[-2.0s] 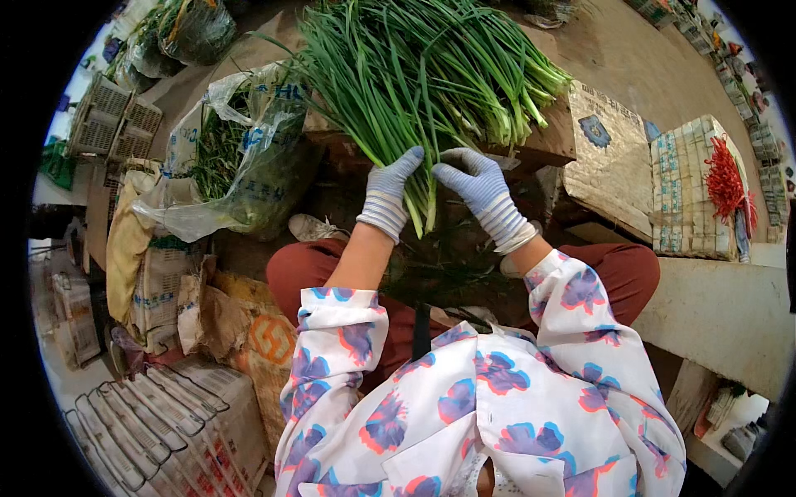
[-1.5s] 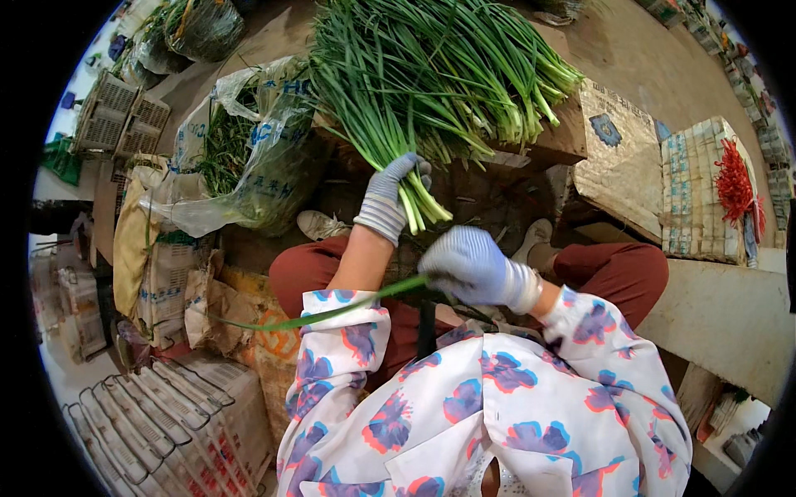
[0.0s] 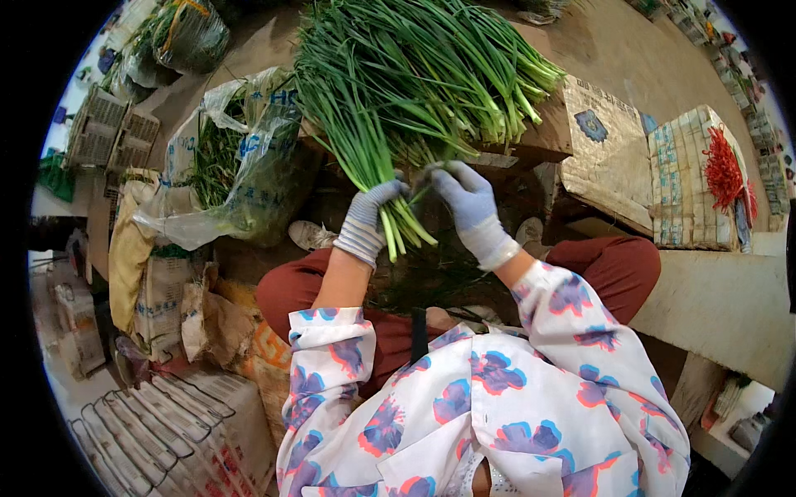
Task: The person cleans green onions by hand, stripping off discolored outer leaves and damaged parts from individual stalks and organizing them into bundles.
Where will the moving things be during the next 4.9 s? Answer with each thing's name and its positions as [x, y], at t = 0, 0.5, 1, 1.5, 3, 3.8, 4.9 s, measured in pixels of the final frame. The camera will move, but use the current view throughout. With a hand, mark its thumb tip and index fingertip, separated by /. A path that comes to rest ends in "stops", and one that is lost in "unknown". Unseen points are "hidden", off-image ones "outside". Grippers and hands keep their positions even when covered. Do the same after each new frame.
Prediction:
bunch of green onions: [358, 143] [266, 132] [368, 107] [368, 88] [343, 112] [373, 122] [369, 116]
long green onion stalk: hidden hidden [520, 69] hidden [488, 103] stops
left hand: [397, 186]/[399, 175] [306, 143]/[314, 147] [419, 130]/[425, 126] [411, 106]/[413, 101] [383, 113]/[390, 115] [420, 140]/[422, 138] [409, 142]/[410, 140]
right hand: [435, 176]/[428, 171] [530, 140]/[550, 121] [569, 109]/[579, 120] unknown

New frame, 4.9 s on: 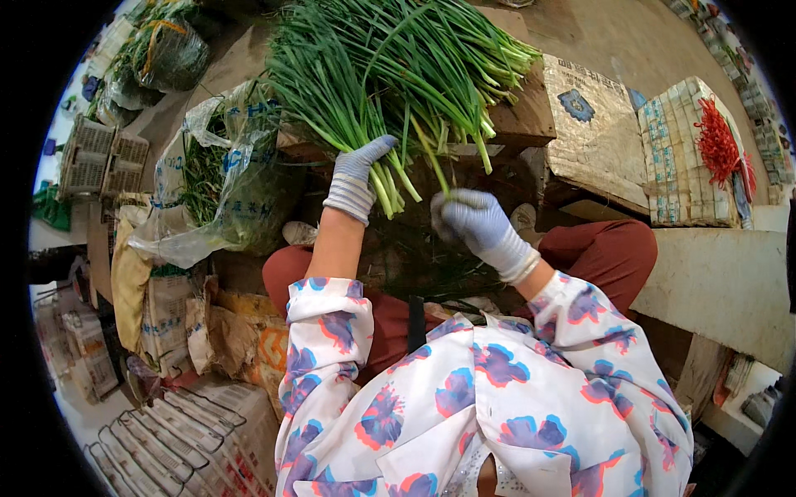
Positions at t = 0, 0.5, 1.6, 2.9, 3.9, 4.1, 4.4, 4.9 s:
bunch of green onions: [342, 118] [356, 118] [366, 131] [346, 130] [346, 120] [349, 120] [352, 116] [350, 110]
left hand: [385, 141]/[386, 138] [400, 148]/[393, 140] [389, 135]/[394, 124] [372, 151]/[387, 126] [385, 140]/[391, 127] [393, 138]/[403, 131] [395, 133]/[408, 129] [387, 130]/[397, 120]
right hand: [448, 214]/[434, 206] [414, 194]/[415, 184] [454, 283]/[464, 280] [424, 191]/[424, 172] [403, 194]/[408, 180] [409, 186]/[418, 164] [413, 172]/[417, 155] [418, 167]/[419, 155]

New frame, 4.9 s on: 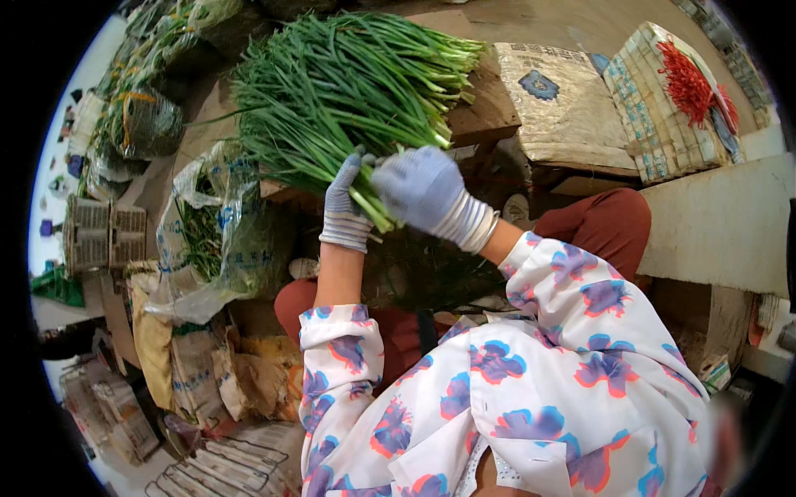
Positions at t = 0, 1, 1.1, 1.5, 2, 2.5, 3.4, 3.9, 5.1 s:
bunch of green onions: [317, 152] [322, 164] [322, 160] [319, 160] [320, 160] [293, 169] [309, 156] [305, 172] [317, 173]
left hand: [354, 162]/[363, 150] [369, 185]/[369, 179] [367, 180]/[366, 174] [362, 176]/[367, 170] [371, 181]/[374, 169] [322, 175]/[326, 159] [346, 172]/[351, 167] [347, 184]/[346, 177] [342, 191]/[344, 179]
right hand: [388, 191]/[385, 180] [398, 185]/[387, 185] [411, 198]/[396, 198] [490, 288]/[485, 274] [385, 198]/[388, 192] [464, 260]/[454, 245] [505, 275]/[507, 270] [394, 191]/[397, 189] [427, 213]/[410, 220]

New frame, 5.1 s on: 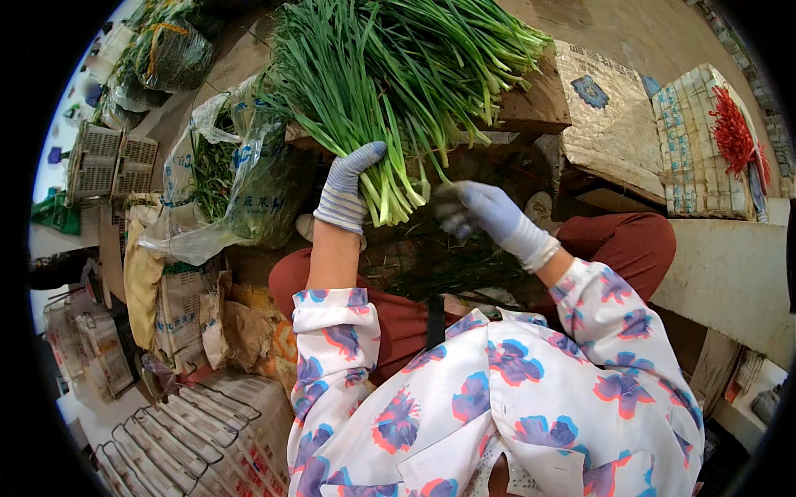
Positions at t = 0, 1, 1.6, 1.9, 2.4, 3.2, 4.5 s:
bunch of green onions: [352, 124] [350, 134] [349, 127] [357, 125] [348, 135] [353, 142] [254, 241]
left hand: [376, 149]/[379, 137] [381, 163]/[386, 148] [387, 157]/[395, 146] [386, 159]/[399, 158] [377, 172]/[381, 161] [376, 179]/[394, 162] [284, 336]/[295, 277]
right hand: [465, 190]/[441, 194] [482, 172]/[471, 169] [475, 149]/[480, 132] [410, 202]/[404, 189] [456, 198]/[447, 174] [431, 132]/[435, 136] [368, 267]/[367, 259]

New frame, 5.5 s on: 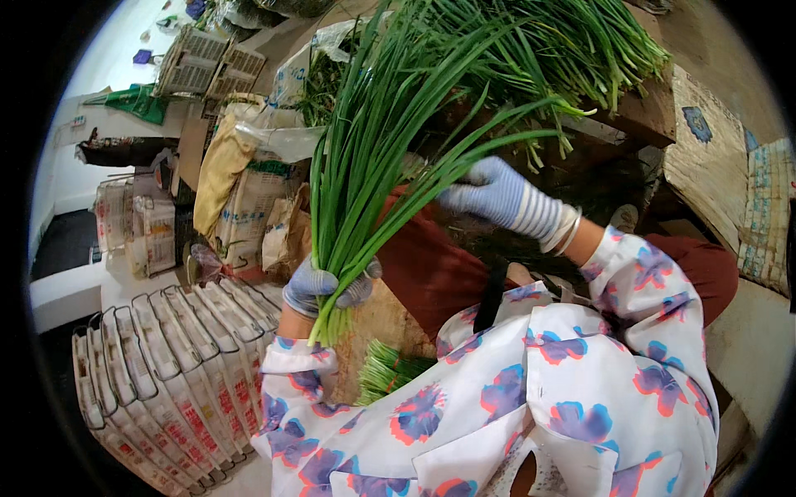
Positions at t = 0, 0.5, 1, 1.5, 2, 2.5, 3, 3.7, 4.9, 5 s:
bunch of green onions: [367, 180] [350, 204] [261, 192] [268, 83] outside outside hidden [741, 125] [714, 143] [714, 143]
red tie strip: hidden hidden hidden hidden hidden hidden [734, 173] [716, 188] hidden hidden
left hand: [328, 284]/[368, 246] [301, 314]/[332, 271] [269, 314]/[285, 270] [245, 219]/[263, 182] outside [681, 2]/[675, 3] unknown
right hand: [444, 202]/[427, 189] [466, 168]/[459, 151] [545, 172]/[545, 160] [599, 262]/[581, 235] [777, 239]/[775, 232] [786, 236]/[785, 228] [741, 186]/[737, 184] [736, 202]/[746, 190] [558, 230]/[556, 227] [555, 231]/[556, 230]

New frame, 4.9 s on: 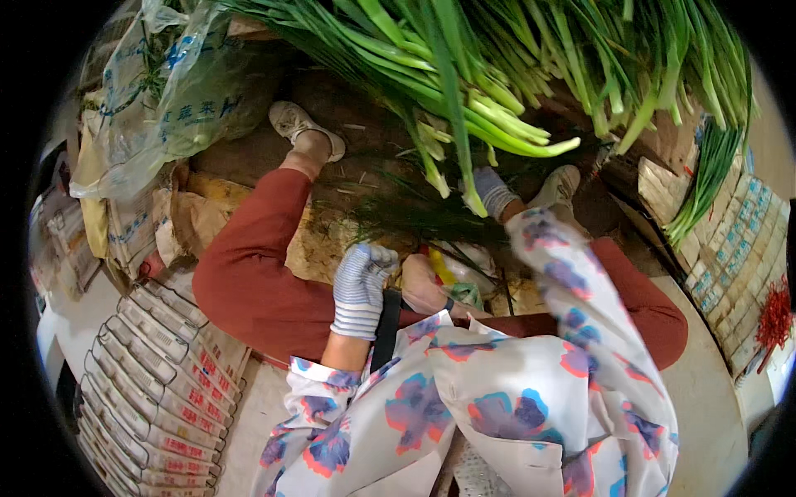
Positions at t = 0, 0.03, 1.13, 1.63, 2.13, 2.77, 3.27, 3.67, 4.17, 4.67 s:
thin green onion stalk: hidden hidden [237, 214] [271, 187] [285, 220] [454, 343] hidden hidden hidden hidden
left hand: [366, 253]/[373, 261] [366, 253]/[373, 262] [249, 187]/[284, 153] [254, 178]/[296, 139] [314, 204]/[308, 153] [212, 187]/[227, 174] [403, 237]/[389, 200] [365, 200]/[371, 172] [334, 155]/[343, 133] [265, 137]/[257, 125]
right hand: [473, 195]/[470, 190] [469, 194]/[470, 192] [317, 239]/[313, 216] [478, 280]/[481, 256] [374, 296]/[367, 271] [609, 476]/[628, 466] [788, 243]/[785, 231] [688, 214]/[688, 213] [487, 212]/[547, 178] [479, 230]/[493, 191]

